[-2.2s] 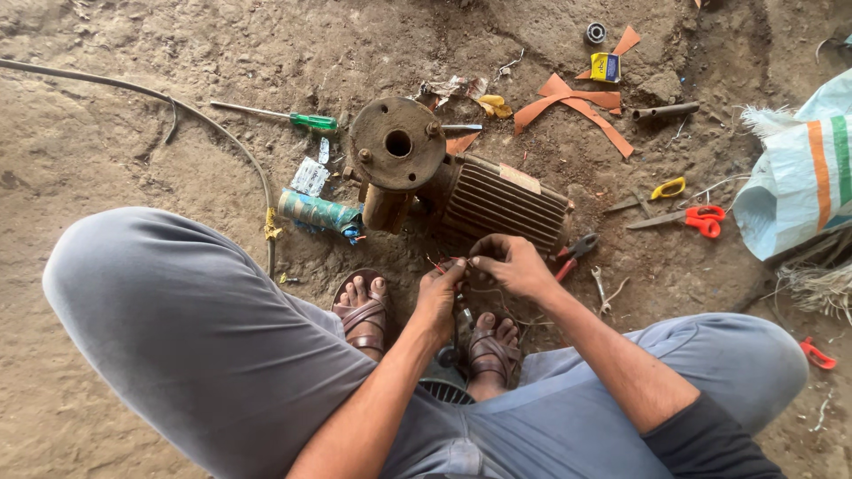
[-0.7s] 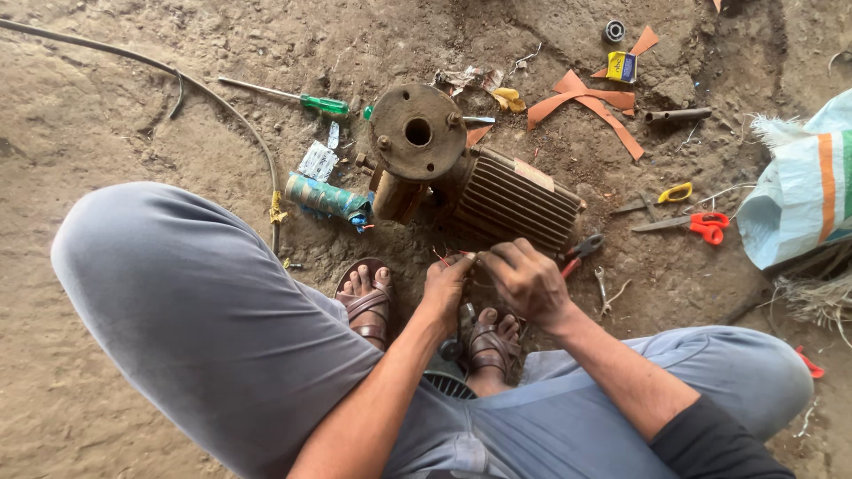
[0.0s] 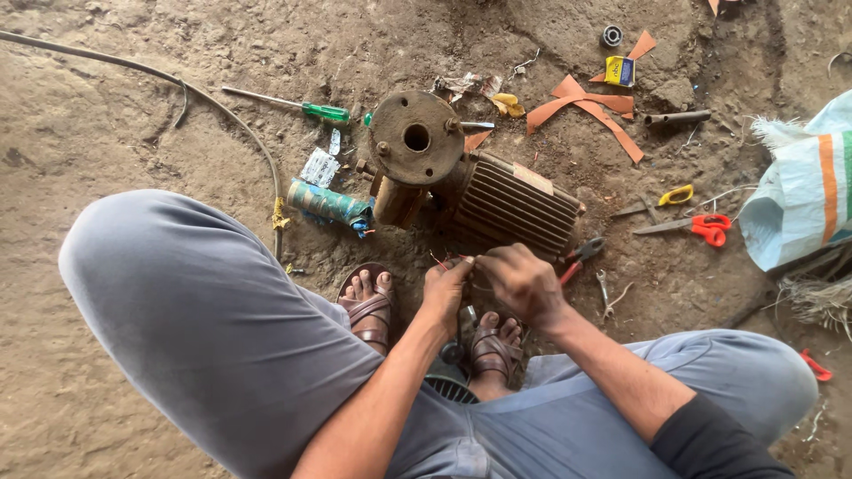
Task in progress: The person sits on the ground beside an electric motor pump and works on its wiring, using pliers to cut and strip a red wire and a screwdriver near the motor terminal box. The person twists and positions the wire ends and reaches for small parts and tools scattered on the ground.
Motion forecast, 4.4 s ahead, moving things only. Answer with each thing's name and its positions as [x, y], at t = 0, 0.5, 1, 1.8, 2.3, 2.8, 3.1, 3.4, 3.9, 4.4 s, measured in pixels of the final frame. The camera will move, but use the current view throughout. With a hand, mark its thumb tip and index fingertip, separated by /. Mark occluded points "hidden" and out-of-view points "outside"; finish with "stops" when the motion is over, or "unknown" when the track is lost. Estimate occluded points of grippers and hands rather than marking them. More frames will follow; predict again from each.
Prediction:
right hand: [487, 271]/[484, 255] [493, 273]/[488, 251] [488, 272]/[497, 254] [494, 258]/[493, 247] [488, 254]/[485, 260] [489, 263]/[487, 253] [499, 255]/[492, 261] [489, 270]/[487, 255] [490, 262]/[493, 251] [484, 261]/[479, 248]

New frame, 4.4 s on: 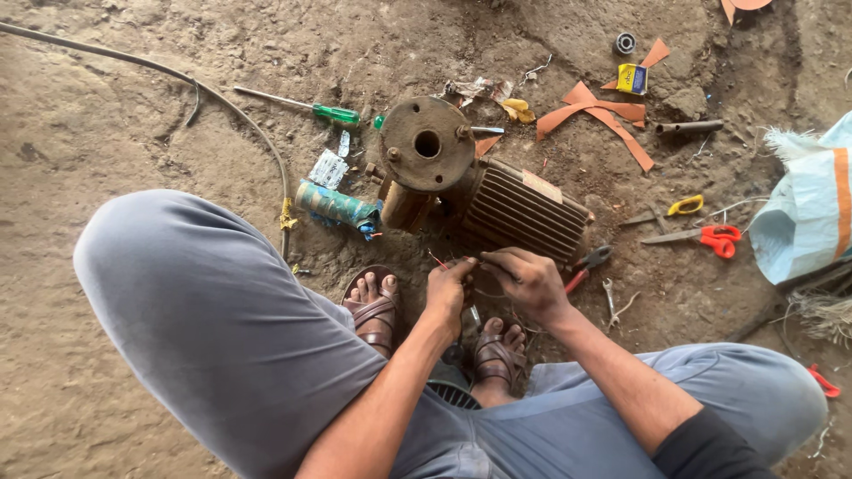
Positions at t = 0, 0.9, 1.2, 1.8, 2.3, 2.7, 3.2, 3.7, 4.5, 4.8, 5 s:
right hand: [490, 268]/[487, 254] [497, 272]/[492, 272] [507, 265]/[504, 252] [488, 262]/[487, 272] [496, 274]/[491, 259] [487, 271]/[485, 271] [496, 263]/[488, 268] [498, 274]/[490, 254] [487, 268]/[487, 258] [484, 269]/[477, 272] [493, 264]/[486, 264]

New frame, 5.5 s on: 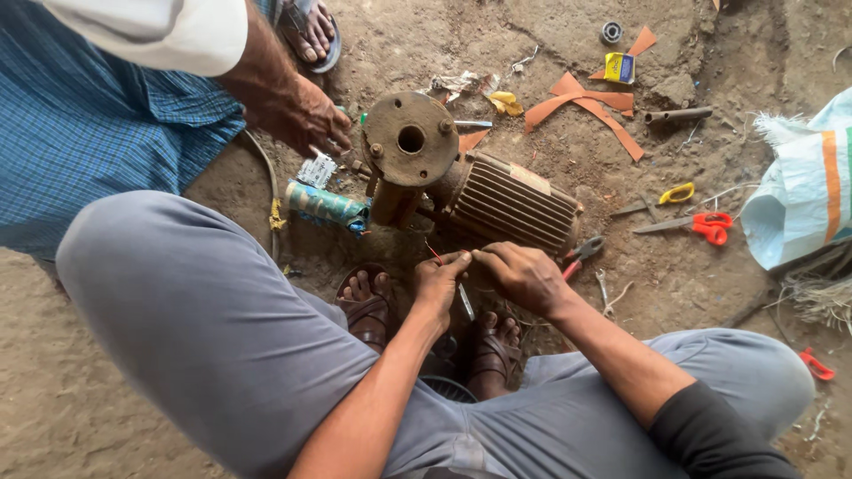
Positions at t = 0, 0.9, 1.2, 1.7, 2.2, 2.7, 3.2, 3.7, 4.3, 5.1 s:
red motor lead wires: [450, 257] [459, 251] [460, 252] [456, 253] [467, 269] [451, 254] [462, 244] [463, 252] [467, 248] [491, 267]
left hand: [469, 255]/[471, 256] [474, 253]/[480, 256] [471, 255]/[476, 256] [469, 257]/[471, 256] [471, 269]/[475, 278] [445, 260]/[441, 258] [448, 252]/[443, 254] [460, 256]/[453, 249] [465, 252]/[464, 244] [484, 265]/[488, 258]
right hand: [486, 270]/[478, 251] [490, 246]/[486, 260] [500, 242]/[492, 263] [479, 260]/[477, 246] [492, 277]/[495, 267] [470, 247]/[473, 223] [471, 251]/[470, 241] [470, 257]/[469, 254] [475, 251]/[470, 251] [526, 279]/[485, 261]

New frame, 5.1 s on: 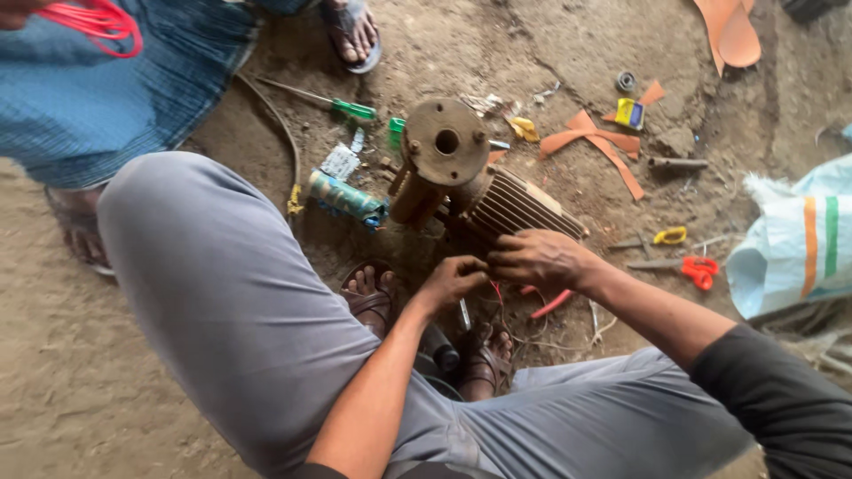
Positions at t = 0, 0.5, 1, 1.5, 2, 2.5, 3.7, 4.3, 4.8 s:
black cylindrical capacitor: [441, 350] [452, 337] stops
right hand: [525, 294]/[489, 272] [503, 287]/[494, 275] [499, 255]/[510, 243] [499, 278]/[496, 267] [509, 286]/[488, 264] [484, 268]/[491, 267] [513, 296]/[486, 269] [507, 277]/[483, 263] [501, 287]/[490, 277]

